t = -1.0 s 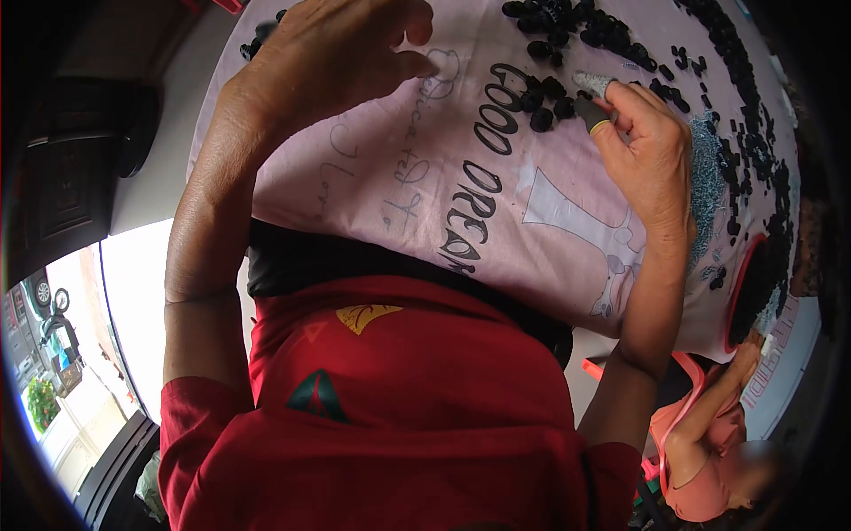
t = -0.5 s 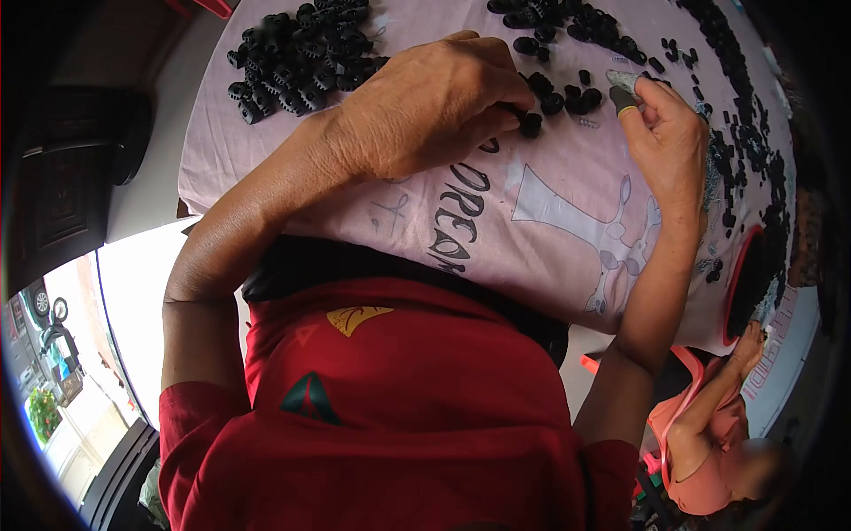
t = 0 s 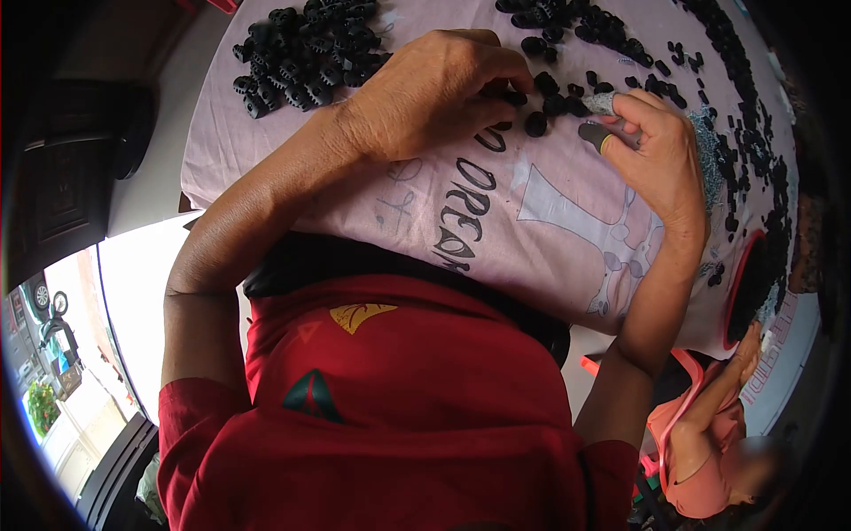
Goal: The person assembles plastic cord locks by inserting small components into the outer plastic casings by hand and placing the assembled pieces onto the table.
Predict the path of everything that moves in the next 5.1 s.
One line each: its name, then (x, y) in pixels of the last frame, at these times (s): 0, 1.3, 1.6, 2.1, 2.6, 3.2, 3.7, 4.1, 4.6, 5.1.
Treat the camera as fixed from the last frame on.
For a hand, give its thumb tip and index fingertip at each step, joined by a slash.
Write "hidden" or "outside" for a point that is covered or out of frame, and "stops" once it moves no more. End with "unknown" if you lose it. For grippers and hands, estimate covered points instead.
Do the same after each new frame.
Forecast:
black plastic casing: (513, 97) (540, 108) (543, 102) (543, 94) (545, 87) (546, 89) (540, 75) (539, 90) stops
small metal spring: hidden hidden hidden hidden hidden (552, 79) (539, 68) (546, 84) stops
thin metal pin: hidden (515, 83) (510, 79) (498, 71) (505, 64) hidden hidden hidden hidden hidden
left hand: (506, 108)/(527, 86) (526, 118)/(526, 103) (536, 115)/(527, 102) (543, 95)/(535, 100) (536, 82)/(544, 77) (535, 85)/(542, 91) (530, 70)/(543, 70) (536, 92)/(542, 87) stops
right hand: (613, 132)/(619, 120) (565, 119)/(570, 109) (568, 116)/(556, 90) (570, 114)/(567, 92) (569, 110)/(571, 84) (569, 99)/(575, 77) (603, 95)/(600, 75) (591, 99)/(593, 76) (589, 90)/(594, 76) (585, 102)/(572, 84)

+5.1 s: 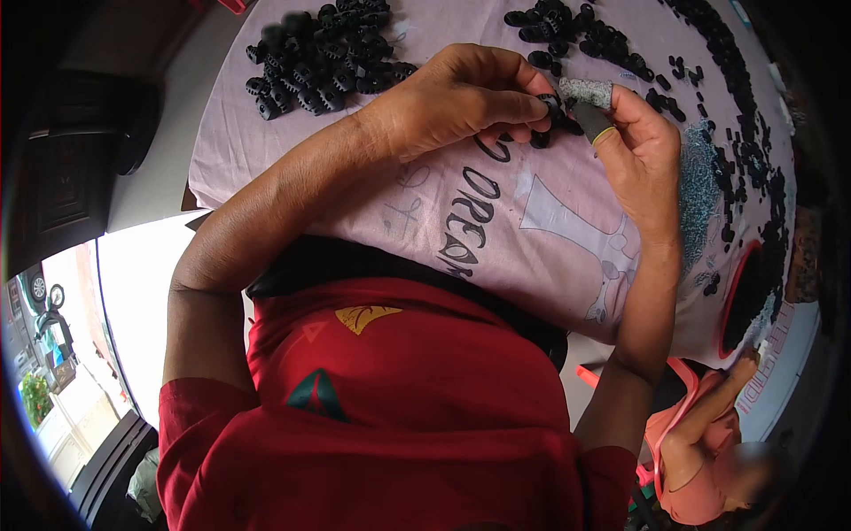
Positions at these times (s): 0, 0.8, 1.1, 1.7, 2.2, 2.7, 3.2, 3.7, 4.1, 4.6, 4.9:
black plastic casing: (549, 105) (550, 116) (548, 122) (545, 122) (550, 111) (552, 100) (557, 99) (556, 101) (557, 99) (553, 97) (550, 94)
black plastic insert piece: (569, 105) (561, 119) (555, 122) hidden hidden (562, 95) (569, 96) (568, 98) (570, 96) (565, 95) (558, 92)
left hand: (548, 109)/(552, 104) (548, 119)/(552, 113) (545, 126)/(549, 121) (539, 128)/(542, 124) (549, 117)/(547, 109) (549, 102)/(542, 99) (553, 101)/(547, 102) (548, 98)/(546, 107) (549, 104)/(544, 119) (540, 99)/(541, 107) (536, 99)/(538, 104)
right hand: (588, 116)/(576, 98) (584, 132)/(568, 105) (577, 133)/(563, 113) (569, 136)/(562, 126) (572, 123)/(566, 105) (551, 133)/(571, 99) (560, 128)/(580, 106) (558, 124)/(581, 106) (571, 120)/(582, 107) (569, 118)/(575, 104) (563, 115)/(566, 100)

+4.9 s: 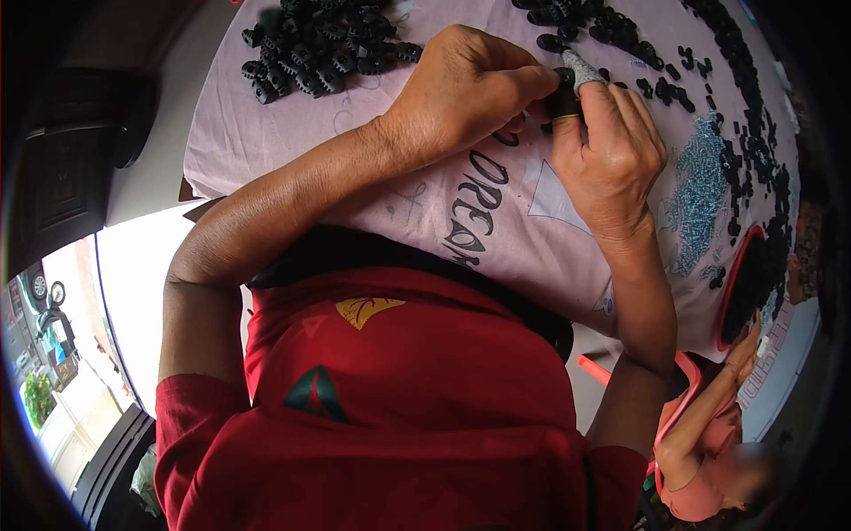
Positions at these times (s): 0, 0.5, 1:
black plastic casing: (562, 77) (585, 73) (585, 79)
black plastic insert piece: (570, 76) (596, 72) (596, 78)
left hand: (549, 81)/(549, 87) (552, 56)/(561, 75) (564, 60)/(567, 80)
right hand: (576, 99)/(580, 84) (592, 91)/(604, 83) (596, 102)/(604, 90)

